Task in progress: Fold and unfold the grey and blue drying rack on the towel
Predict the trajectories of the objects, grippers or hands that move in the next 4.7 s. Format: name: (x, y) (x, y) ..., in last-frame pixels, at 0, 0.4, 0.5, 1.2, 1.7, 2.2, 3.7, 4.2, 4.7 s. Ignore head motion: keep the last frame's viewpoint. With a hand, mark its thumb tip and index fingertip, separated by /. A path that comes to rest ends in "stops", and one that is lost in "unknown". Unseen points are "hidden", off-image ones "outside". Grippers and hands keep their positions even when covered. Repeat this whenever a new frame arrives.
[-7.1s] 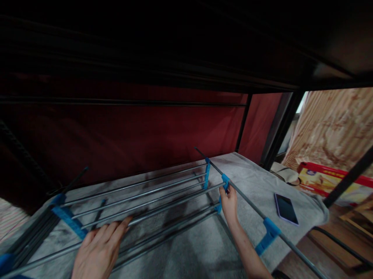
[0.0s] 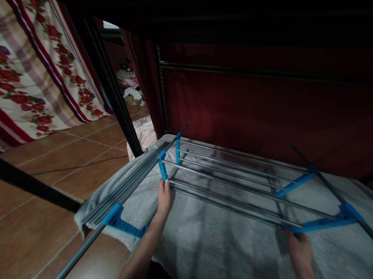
grey and blue drying rack: (233, 188) (227, 185) (221, 181) (225, 179) (224, 177) (224, 178) (228, 184) (231, 183) (224, 180)
left hand: (166, 181)/(169, 180) (169, 187)/(163, 178) (178, 189)/(172, 177) (261, 194)/(263, 189) (265, 193)/(263, 189) (265, 193)/(266, 188) (240, 189)/(234, 185) (240, 190)/(234, 185) (239, 188)/(235, 184)
right hand: (285, 227)/(288, 230) (291, 234)/(294, 231) (296, 234)/(299, 231) outside/(361, 209) (364, 230)/(346, 209) (363, 230)/(345, 210) (337, 222)/(341, 207) unknown

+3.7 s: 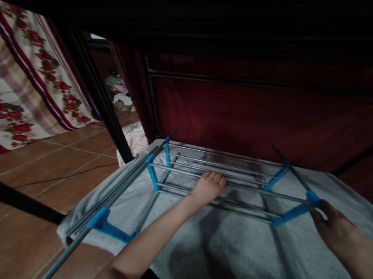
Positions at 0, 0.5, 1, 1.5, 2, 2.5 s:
grey and blue drying rack: (217, 184) (219, 182) (213, 180) stops
left hand: (227, 187)/(222, 184) (227, 189)/(222, 184) (226, 186)/(222, 183) (226, 187)/(230, 177) (213, 180)/(220, 174) (212, 183)/(222, 177)

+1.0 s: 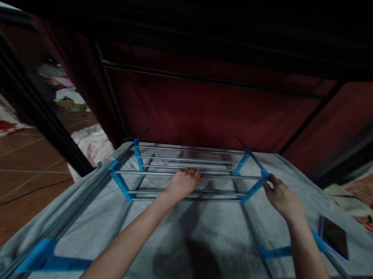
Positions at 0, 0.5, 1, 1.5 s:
left hand: (201, 180)/(198, 178) (201, 180)/(203, 170) (189, 177)/(195, 170) (188, 179)/(196, 172)

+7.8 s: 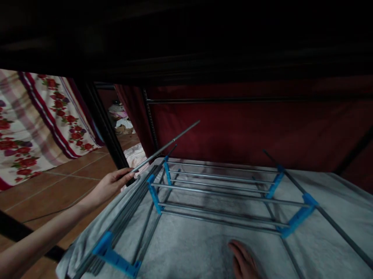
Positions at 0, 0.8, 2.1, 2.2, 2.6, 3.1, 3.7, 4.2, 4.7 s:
grey metal rod: (153, 157) (221, 179) (221, 229) (219, 225) (211, 216) (208, 210) (208, 209) (207, 205) (205, 206)
right hand: (235, 260)/(228, 247) (286, 197)/(281, 191) (278, 219)/(276, 222) (276, 217)/(275, 219) (275, 212)/(274, 213) (274, 211)/(274, 211) (301, 226)/(311, 217) (296, 225)/(303, 212) unknown

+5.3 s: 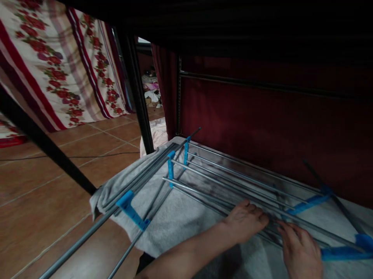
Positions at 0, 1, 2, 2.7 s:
grey metal rod: (227, 207) (211, 233) (223, 238) (223, 238)
left hand: (261, 223)/(262, 222) (224, 247)/(237, 248) (174, 171)/(166, 164) (174, 162)/(175, 158)
right hand: (282, 235)/(279, 224) (269, 233)/(261, 220) (228, 193)/(217, 180) (225, 190)/(217, 179)

